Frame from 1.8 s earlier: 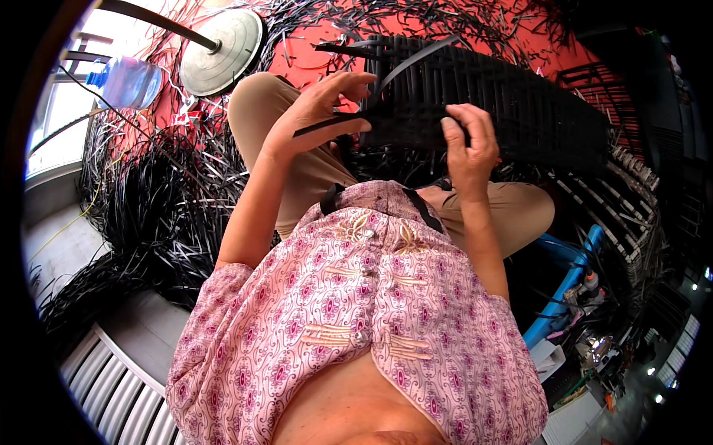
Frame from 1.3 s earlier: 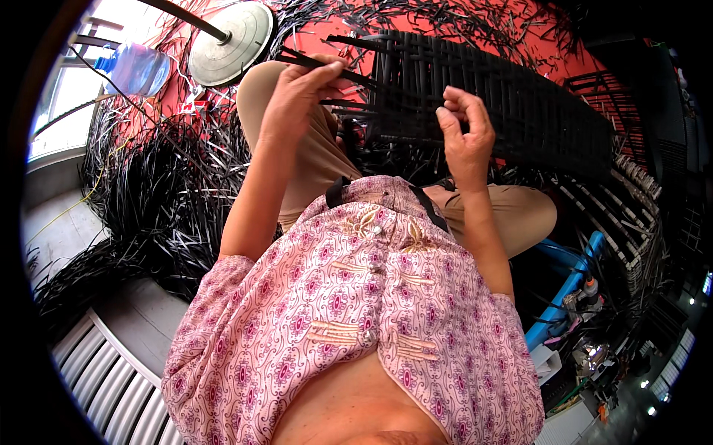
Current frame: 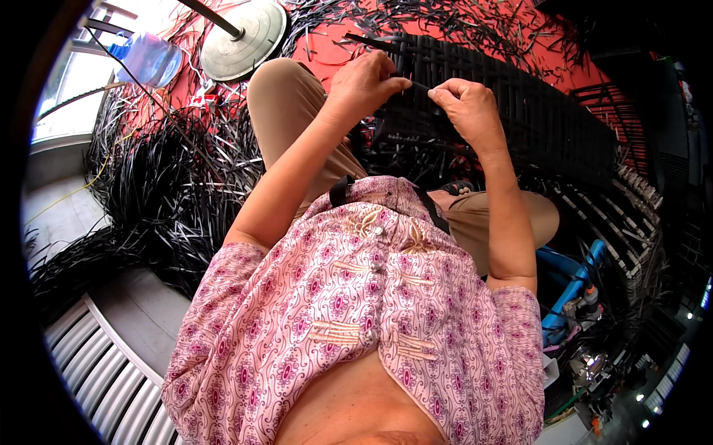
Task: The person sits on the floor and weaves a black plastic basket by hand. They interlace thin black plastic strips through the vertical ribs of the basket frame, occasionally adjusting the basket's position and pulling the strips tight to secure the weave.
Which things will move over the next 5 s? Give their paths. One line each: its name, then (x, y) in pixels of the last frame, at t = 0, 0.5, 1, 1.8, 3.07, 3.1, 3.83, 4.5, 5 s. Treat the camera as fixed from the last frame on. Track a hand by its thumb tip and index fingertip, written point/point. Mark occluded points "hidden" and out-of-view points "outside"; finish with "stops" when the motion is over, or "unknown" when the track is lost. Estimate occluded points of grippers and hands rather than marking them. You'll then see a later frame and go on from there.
thin black plastic strip: (419, 86) (411, 82) (405, 83) (407, 75) (400, 80) (400, 80) (370, 73) (343, 80) (343, 81)
left hand: (405, 84)/(387, 71) (400, 83)/(380, 69) (394, 81)/(385, 75) (398, 84)/(383, 77) (389, 73)/(381, 70) (390, 72)/(381, 69) (353, 68)/(351, 77) (302, 70)/(300, 80) (295, 73)/(287, 89)
right hand: (432, 91)/(437, 96) (427, 86)/(431, 94) (422, 86)/(426, 89) (424, 82)/(428, 88) (413, 83)/(420, 87) (413, 82)/(420, 87) (405, 81)/(406, 57) (418, 111)/(426, 98) (418, 110)/(428, 98)

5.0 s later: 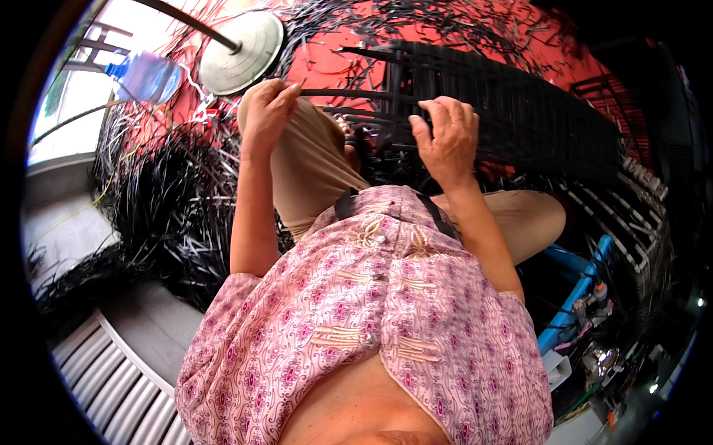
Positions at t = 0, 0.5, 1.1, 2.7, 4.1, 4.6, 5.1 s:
black woven plastic basket frame: (501, 109) (515, 114) (499, 101) (547, 76) (526, 111) (523, 116) (518, 111)
thin black plastic strip: (340, 93) (300, 73) (320, 84) hidden hidden hidden hidden
left hand: (291, 89)/(284, 106) (221, 74)/(221, 86) (282, 60)/(287, 55) (470, 38)/(480, 41) (431, 84)/(436, 94) (455, 84)/(458, 92) (448, 83)/(451, 92)
right hand: (416, 117)/(425, 105) (403, 121)/(418, 101) (415, 129)/(423, 112) (488, 70)/(490, 76) (624, 42)/(612, 45) unknown

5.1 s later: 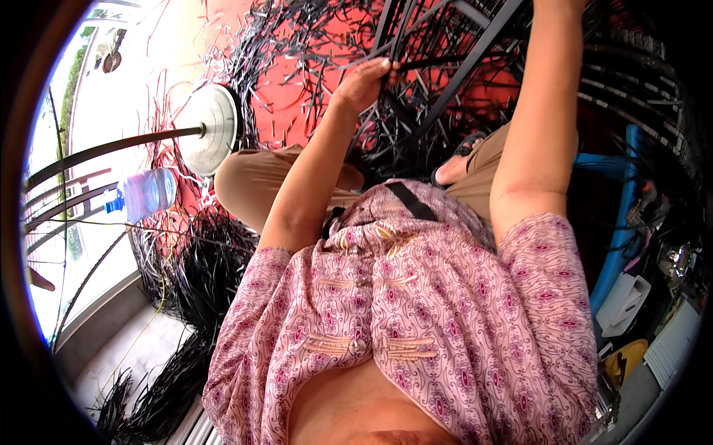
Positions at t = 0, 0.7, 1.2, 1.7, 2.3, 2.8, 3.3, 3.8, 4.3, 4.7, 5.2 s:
black woven plastic basket frame: (479, 44) outside (444, 6) (420, 43) (435, 62) (440, 68) (458, 68) (472, 67) (477, 71) (472, 74) (468, 74)
left hand: (385, 61)/(395, 67) (356, 50)/(356, 46) (279, 38)/(288, 37) (303, 94)/(303, 82) (310, 118)/(300, 107) (343, 147)/(314, 105) (336, 144)/(317, 111) (331, 146)/(313, 116) (330, 151)/(312, 125) stops

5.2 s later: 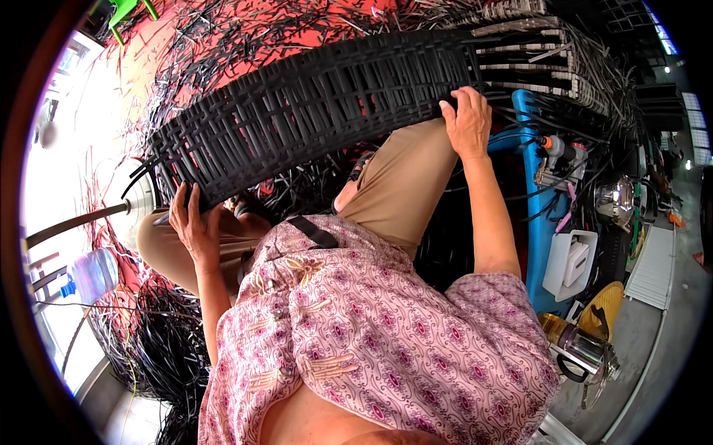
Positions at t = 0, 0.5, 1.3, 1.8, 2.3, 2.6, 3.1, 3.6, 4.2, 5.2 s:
black woven plastic basket frame: (312, 102) (312, 106) (301, 111) (283, 111) (274, 117) (265, 122) (272, 118) (283, 114) (307, 108) (306, 106)
right hand: (444, 103)/(456, 92) (454, 97)/(465, 89) (367, 96)/(381, 76) (282, 136)/(289, 109) (222, 164)/(219, 136) (198, 182)/(194, 154) (187, 172)/(178, 158) (206, 171)/(200, 148) (335, 96)/(346, 79) (426, 86)/(427, 71)

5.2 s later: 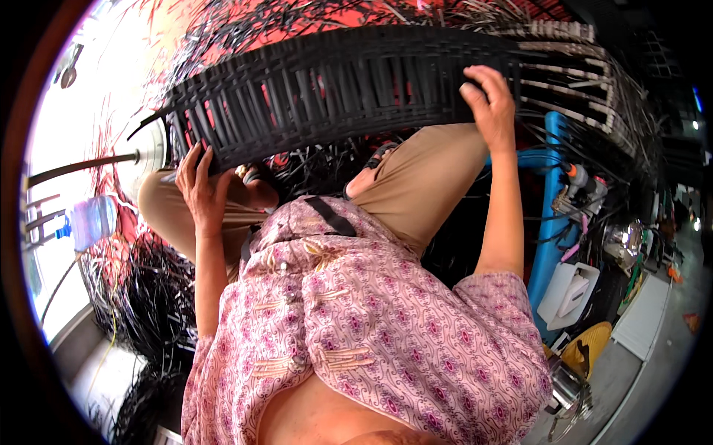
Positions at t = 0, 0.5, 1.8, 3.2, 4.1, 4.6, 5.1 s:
black woven plastic basket frame: (340, 83) (325, 88) (352, 86) (347, 85) (301, 105) (314, 91) (314, 97)
left hand: (229, 171)/(210, 148) (240, 169)/(215, 145) (293, 158)/(290, 134) (186, 101)/(189, 110) (357, 82)/(348, 44) (350, 75)/(342, 36) (342, 76)/(337, 36)
right hand: (467, 88)/(470, 74) (375, 138)/(370, 107) (450, 131)/(476, 101) (522, 75)/(515, 80) (409, 124)/(432, 112) (457, 242)/(455, 240) (467, 220)/(464, 220)

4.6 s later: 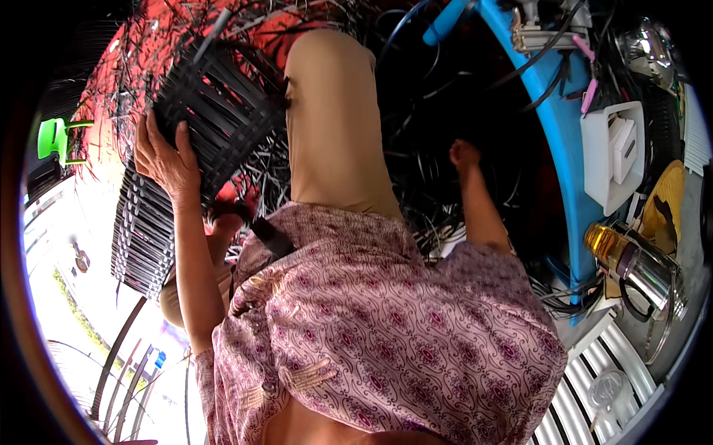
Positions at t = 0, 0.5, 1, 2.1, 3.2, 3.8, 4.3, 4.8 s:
black woven plastic basket frame: (173, 161) (170, 171) (171, 166) (170, 181) (172, 174) (170, 174) stops
thin black plastic strip: hidden hidden hidden hidden (514, 128) (470, 102) (607, 51) hidden
left hand: (183, 121)/(150, 109) (173, 134)/(142, 120) (172, 137)/(141, 123) (193, 107)/(160, 94) (196, 105)/(165, 93) (197, 103)/(166, 91) (191, 110)/(162, 99) (193, 115)/(161, 104)
right hand: (458, 137)/(455, 137) (457, 109)/(454, 109) (458, 101)/(459, 102) (467, 140)/(463, 142) (584, 116)/(578, 114) (452, 110)/(451, 116) (589, 52)/(581, 57) (534, 15)/(534, 24)

